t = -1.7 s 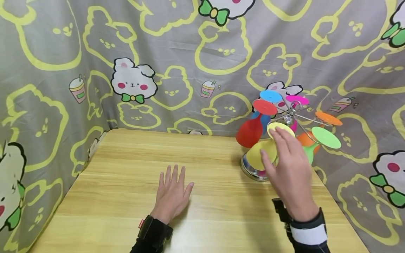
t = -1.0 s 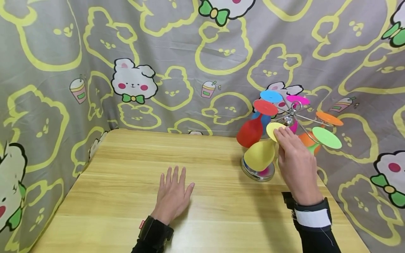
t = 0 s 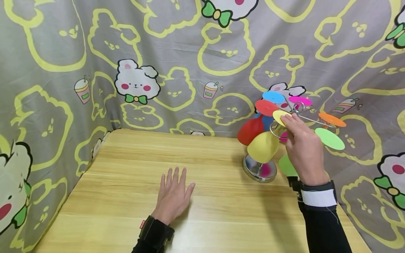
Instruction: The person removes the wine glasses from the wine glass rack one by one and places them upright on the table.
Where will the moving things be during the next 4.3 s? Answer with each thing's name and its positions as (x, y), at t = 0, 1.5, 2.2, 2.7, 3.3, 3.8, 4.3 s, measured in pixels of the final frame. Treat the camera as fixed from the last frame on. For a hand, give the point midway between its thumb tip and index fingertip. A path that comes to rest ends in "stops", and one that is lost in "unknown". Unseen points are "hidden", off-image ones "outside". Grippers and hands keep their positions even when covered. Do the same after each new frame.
yellow plastic wine glass: (267, 141) (244, 170) (218, 164) (214, 161) (209, 162) (200, 157) (168, 147)
left hand: (192, 177) (195, 176) (212, 174) (218, 176) (213, 176) (205, 171) (175, 161)
right hand: (290, 122) (283, 148) (235, 174) (218, 181) (215, 182) (213, 178) (225, 179)

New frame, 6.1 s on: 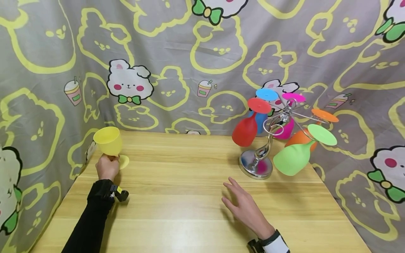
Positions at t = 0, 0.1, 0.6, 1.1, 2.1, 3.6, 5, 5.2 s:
green plastic wine glass: (299, 155) (299, 155) (299, 155) (299, 155) (299, 155) (297, 154) (297, 142) (303, 147)
left hand: (120, 159) (120, 160) (117, 157) (149, 168) (192, 185) (193, 185) unknown
right hand: (227, 191) (227, 191) (228, 192) (224, 186) (221, 184) (324, 136) (332, 118) (346, 125)

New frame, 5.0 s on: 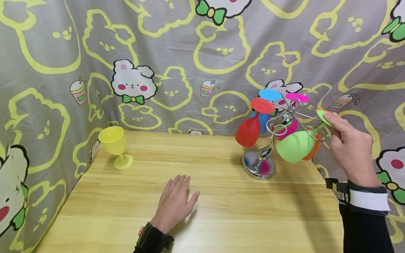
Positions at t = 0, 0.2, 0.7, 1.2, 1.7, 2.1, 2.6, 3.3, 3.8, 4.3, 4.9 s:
green plastic wine glass: (300, 142) (306, 147) (305, 170) (253, 173) (229, 171) (219, 171) (209, 170) (189, 166) (165, 160) (155, 157) (148, 152)
right hand: (336, 119) (350, 125) (342, 161) (276, 176) (240, 183) (221, 185) (214, 183) (223, 182) (235, 187) (238, 190) (239, 190)

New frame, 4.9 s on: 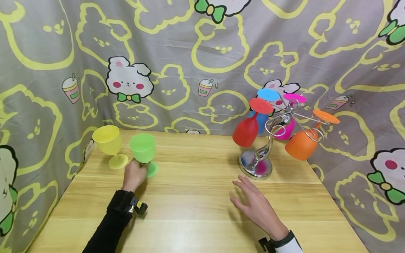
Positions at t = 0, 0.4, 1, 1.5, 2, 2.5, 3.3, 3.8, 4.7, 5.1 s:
green plastic wine glass: (144, 152) (138, 146) (134, 143) stops
left hand: (150, 164) (145, 158) (141, 155) (140, 158) (158, 169) (185, 181) (189, 186) stops
right hand: (237, 191) (236, 192) (236, 194) (236, 194) (229, 189) (218, 187) (235, 160) (262, 109) (259, 105) (257, 102)

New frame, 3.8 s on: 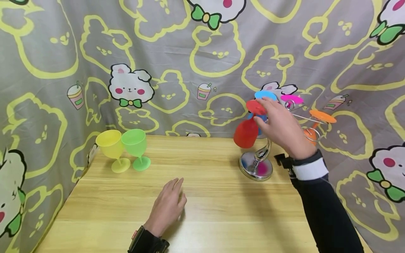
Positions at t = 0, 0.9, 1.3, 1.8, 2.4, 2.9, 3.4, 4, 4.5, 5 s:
red plastic wine glass: (248, 129) (244, 125) (243, 123) (250, 129) (241, 133) (218, 164) (206, 180) (203, 174) stops
left hand: (186, 187) (186, 188) (187, 189) (188, 189) (188, 190) (192, 189) (200, 188) (209, 185) (208, 183) (206, 183)
right hand: (258, 110) (255, 106) (253, 104) (267, 107) (263, 102) (245, 133) (235, 163) (218, 183) (212, 186) (211, 186)

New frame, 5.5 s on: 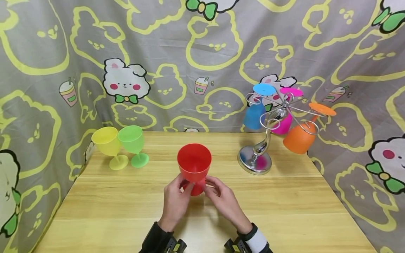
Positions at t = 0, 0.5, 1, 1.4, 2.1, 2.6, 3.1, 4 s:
red plastic wine glass: (194, 167) (185, 164) (174, 165) (162, 161) (159, 148) (158, 144) stops
left hand: (199, 178) (189, 177) (177, 178) (167, 174) (165, 161) (164, 157) (162, 156) (176, 179)
right hand: (207, 183) (217, 188) (225, 193) (226, 194) (227, 195) (226, 196) (225, 198) (220, 190)

